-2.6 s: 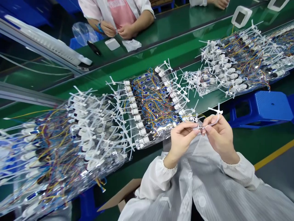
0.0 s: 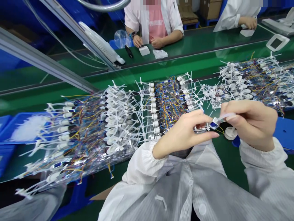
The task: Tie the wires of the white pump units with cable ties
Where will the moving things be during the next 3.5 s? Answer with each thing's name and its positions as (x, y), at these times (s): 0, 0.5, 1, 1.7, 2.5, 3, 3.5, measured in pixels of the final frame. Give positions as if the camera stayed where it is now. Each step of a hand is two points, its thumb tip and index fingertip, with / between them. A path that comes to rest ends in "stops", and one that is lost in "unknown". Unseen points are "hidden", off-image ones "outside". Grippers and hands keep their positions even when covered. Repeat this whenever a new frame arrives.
white pump unit with wires and tubing: (230, 132) (190, 78) (184, 83) (185, 86) stops
left hand: (219, 135)/(216, 128) (138, 64)/(148, 81) (164, 85)/(165, 85) (182, 84)/(185, 82) (181, 82)/(183, 83) (182, 79)/(185, 78) (186, 80)/(188, 81)

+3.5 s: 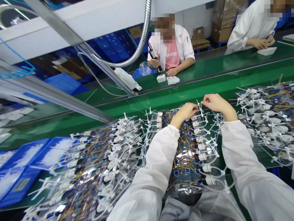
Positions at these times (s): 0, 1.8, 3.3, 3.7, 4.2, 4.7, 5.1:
white pump unit with wires and tubing: (195, 111) (258, 76) (210, 93) (211, 93) (211, 93) (212, 92) (213, 92)
left hand: (196, 110)/(199, 111) (182, 90)/(184, 106) (198, 90)/(194, 87) (198, 92)/(195, 88) (201, 94)/(197, 91) stops

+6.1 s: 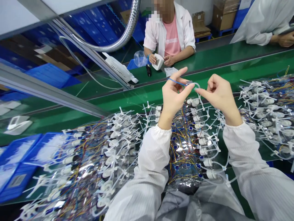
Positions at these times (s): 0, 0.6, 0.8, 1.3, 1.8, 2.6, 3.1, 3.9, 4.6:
white pump unit with wires and tubing: hidden hidden hidden hidden (190, 101) (189, 95) (212, 79) (254, 63) (225, 79)
left hand: (195, 84)/(188, 69) (189, 86)/(186, 75) (189, 87)/(185, 77) (190, 88)/(188, 90) (184, 88)/(182, 95) (189, 89)/(191, 90) (194, 98)/(193, 95) (172, 81)/(173, 87) (184, 77)/(187, 75)
right hand: (193, 92)/(203, 89) (197, 95)/(200, 100) (199, 95)/(201, 99) (198, 98)/(199, 100) (197, 108)/(198, 110) (193, 90)/(196, 92) (230, 61)/(215, 73) outside/(267, 62) (247, 61)/(248, 69)

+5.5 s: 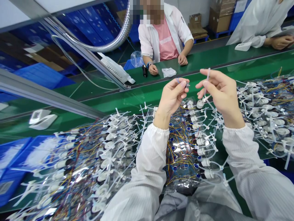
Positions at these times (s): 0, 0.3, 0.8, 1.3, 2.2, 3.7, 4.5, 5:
white pump unit with wires and tubing: (200, 104) (201, 107) (202, 105) (201, 105) (198, 107) (186, 98) (187, 101) (188, 101)
left hand: (188, 79)/(186, 81) (190, 80)/(188, 79) (192, 80)/(189, 78) (195, 86)/(191, 83) (193, 91)/(189, 89) (178, 83)/(172, 72) (179, 86)/(177, 87) (186, 98)/(188, 98)
right hand: (201, 81)/(199, 76) (199, 81)/(200, 79) (197, 83)/(200, 85) (195, 85)/(198, 88) (192, 89)/(195, 91) (194, 89)/(194, 90) (193, 91)/(192, 91) (190, 95)/(188, 93)

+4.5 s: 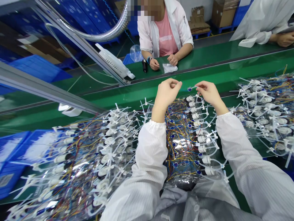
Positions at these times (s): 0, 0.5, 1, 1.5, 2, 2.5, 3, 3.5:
left hand: (181, 82)/(179, 83) (188, 95)/(190, 95) (190, 102)/(191, 95) (184, 98)/(190, 93) (190, 92)/(188, 98) (188, 90)/(187, 95) stops
right hand: (196, 88)/(194, 87) (192, 92)/(190, 89) (196, 97)/(191, 94) (193, 94)/(193, 92) (199, 83)/(198, 90) (197, 83)/(193, 92) (195, 86)/(193, 94) (196, 85)/(193, 91)

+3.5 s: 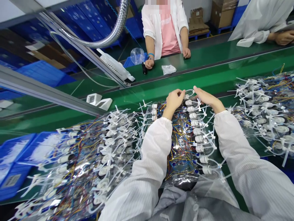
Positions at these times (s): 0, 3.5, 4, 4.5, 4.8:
white pump unit with wires and tubing: (187, 97) (185, 96) (185, 96) (182, 94) (179, 93)
left hand: (185, 90)/(184, 96) (183, 90)/(184, 94) (183, 90)/(184, 94) (180, 87)/(181, 93) (173, 86)/(175, 92)

